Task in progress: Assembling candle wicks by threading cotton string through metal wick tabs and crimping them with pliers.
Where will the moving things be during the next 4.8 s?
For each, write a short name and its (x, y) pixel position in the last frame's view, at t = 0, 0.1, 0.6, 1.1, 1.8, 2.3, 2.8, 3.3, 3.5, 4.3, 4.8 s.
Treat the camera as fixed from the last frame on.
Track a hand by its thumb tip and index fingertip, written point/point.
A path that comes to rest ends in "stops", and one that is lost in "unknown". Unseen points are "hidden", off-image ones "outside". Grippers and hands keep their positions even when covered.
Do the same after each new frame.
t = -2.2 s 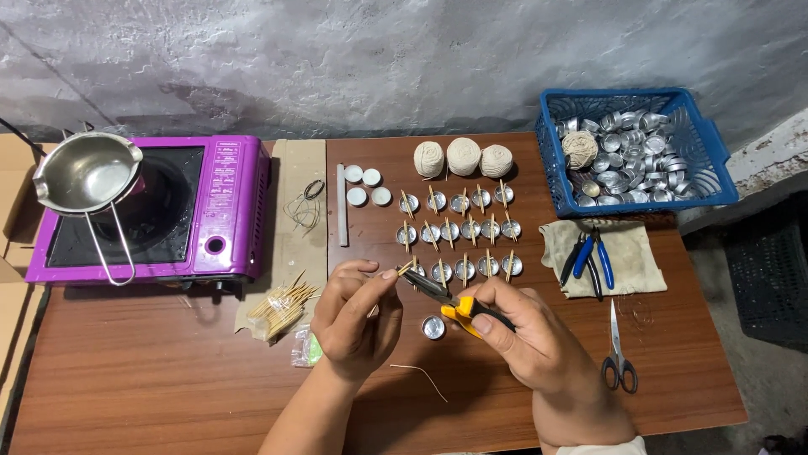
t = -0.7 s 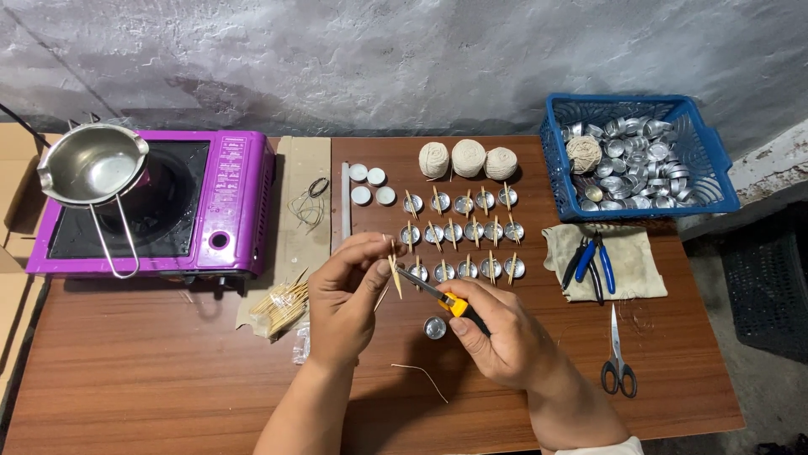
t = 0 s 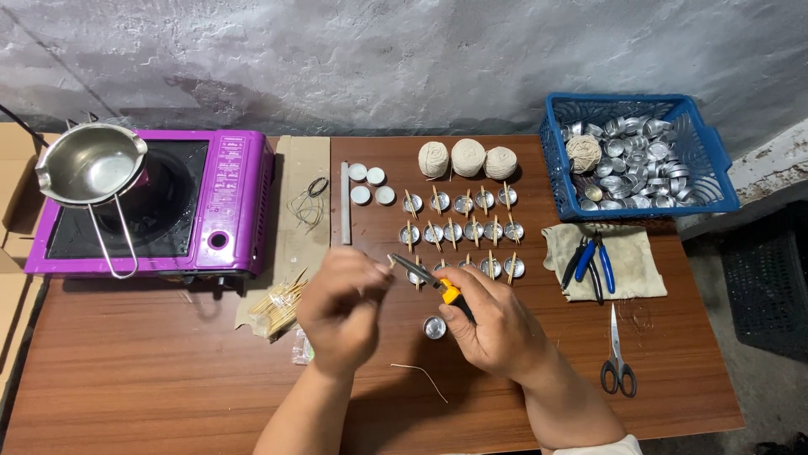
wooden stick wick holder with wick: (391, 263) (402, 258) (411, 255) (399, 263) (387, 258) (407, 246) (401, 253) (379, 258) (391, 257) (373, 254) (403, 253)
left hand: (380, 277)/(380, 283) (408, 296)/(420, 296) (427, 281)/(406, 260) (398, 264)/(393, 263) (377, 266)/(361, 238) (416, 280)/(421, 268) (410, 268)/(403, 259) (367, 253)/(376, 255) (372, 259)/(368, 240) (368, 257)/(359, 236) (405, 279)/(426, 277)

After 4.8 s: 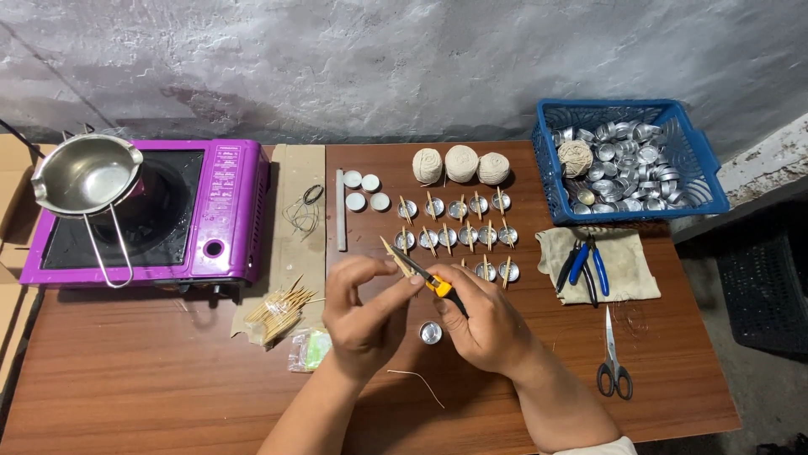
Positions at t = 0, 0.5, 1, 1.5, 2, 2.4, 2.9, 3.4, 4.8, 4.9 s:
yellow and black needle-nose pliers: (439, 286) (441, 285) (435, 294) (437, 284) (489, 305) (514, 344) (509, 344) (502, 344) stops
wooden stick wick holder with wick: (396, 257) (396, 254) (390, 261) (378, 255) (402, 257) (415, 265) (434, 281) (433, 273) (444, 288) (454, 288)
left hand: (398, 282)/(419, 280) (413, 271)/(396, 255) (379, 258)/(387, 258) (386, 266)/(380, 261) (409, 281)/(408, 276) (416, 283)/(417, 280) (432, 302)/(431, 295) (433, 293)/(432, 288) (440, 292)/(430, 301) (447, 301)/(435, 291)
right hand: (437, 300)/(426, 273) (437, 295)/(424, 266) (441, 301)/(419, 279) (445, 300)/(431, 266) (490, 319)/(482, 291) (513, 358)/(511, 332) (459, 309)/(467, 286) (441, 301)/(440, 278) (436, 293)/(436, 286) (444, 287)/(444, 284)

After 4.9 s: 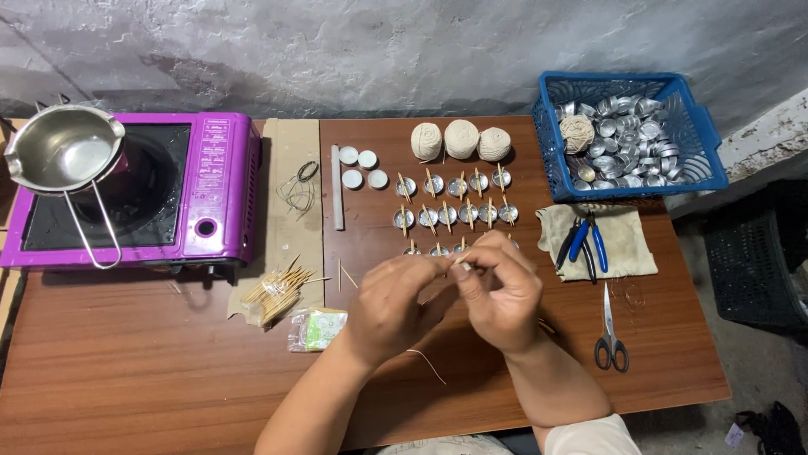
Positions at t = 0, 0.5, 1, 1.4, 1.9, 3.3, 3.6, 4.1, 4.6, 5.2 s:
wooden stick wick holder with wick: (462, 264) (448, 309) (431, 309) (432, 312) (432, 311) (455, 312) (454, 309) (449, 308) (442, 307) (437, 306)
left hand: (455, 278)/(444, 267) (400, 269)/(393, 264) (413, 268)/(404, 264) (415, 270)/(405, 266) (415, 272)/(403, 269) (432, 270)/(421, 267) stops
right hand: (451, 264)/(451, 261) (447, 314)/(445, 310) (440, 321)/(443, 316) (441, 316)/(444, 317) (427, 332)/(442, 289) (455, 315)/(451, 310) (455, 313)/(449, 310) (450, 313)/(447, 310) (443, 329)/(447, 305) (439, 322)/(446, 308)

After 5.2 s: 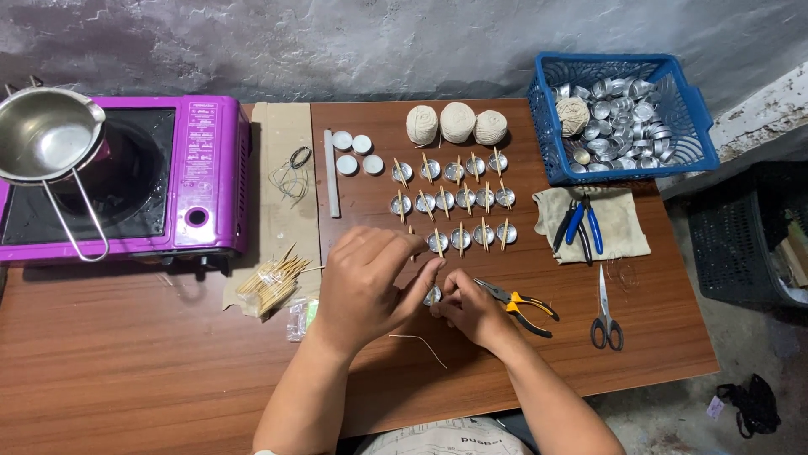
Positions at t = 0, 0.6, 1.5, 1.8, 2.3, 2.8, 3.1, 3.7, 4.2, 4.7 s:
wooden stick wick holder with wick: (436, 292) (431, 291) (430, 293) (419, 250) (380, 189) stops
aluminium tealight cup: (432, 296) (432, 296) (429, 295) (419, 253) (377, 189) stops
few loose toothpicks: hidden hidden hidden (375, 277) (375, 277) (375, 277) (375, 277) (375, 277) (375, 267) (354, 275)
left hand: (436, 260)/(428, 250) (418, 252)/(409, 246) (387, 241)/(377, 239) (366, 239)/(353, 238) (361, 243)/(351, 241) (365, 243)/(355, 241) (376, 253)/(378, 261) (378, 288)/(367, 276) (365, 284)/(358, 282) (341, 276)/(345, 270)
right hand: (438, 308)/(445, 294) (433, 313)/(449, 282) (422, 310)/(436, 268) (410, 260)/(421, 220) (372, 201)/(381, 165) (376, 206)/(384, 167) (453, 278)/(459, 284) (531, 275)/(533, 281) (542, 272)/(541, 280) (541, 273)/(541, 279)

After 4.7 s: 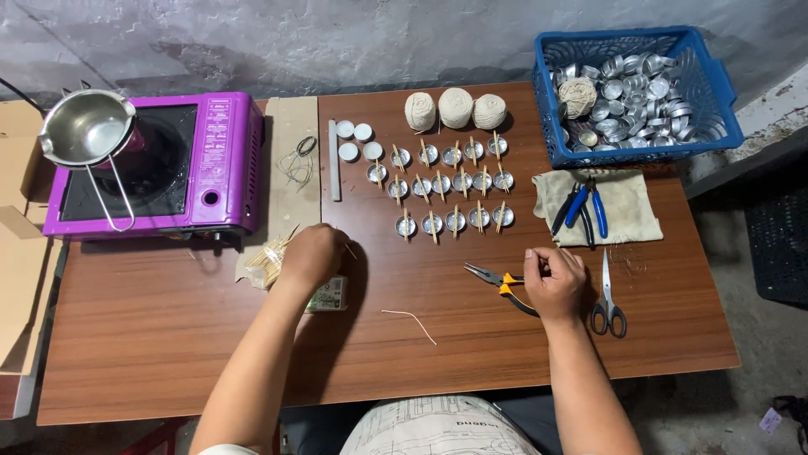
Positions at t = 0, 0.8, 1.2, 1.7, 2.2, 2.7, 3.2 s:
short piece of cotton string: (413, 316) (413, 316) (406, 321) (425, 256) (435, 263) (433, 266) (427, 268)
few loose toothpicks: (350, 250) (381, 258) (382, 256) (396, 263) (404, 266) (410, 269) (410, 273)
left hand: (337, 251)/(342, 246) (386, 269)/(387, 252) (381, 260)/(393, 261) (398, 270)/(403, 260) (408, 274)/(409, 268) stops
right hand: (529, 250)/(529, 256) (511, 270)/(507, 274) (407, 324)/(415, 326) (425, 254)/(421, 250) (434, 264)/(429, 256) (433, 267)/(425, 258) (429, 274)/(423, 270)

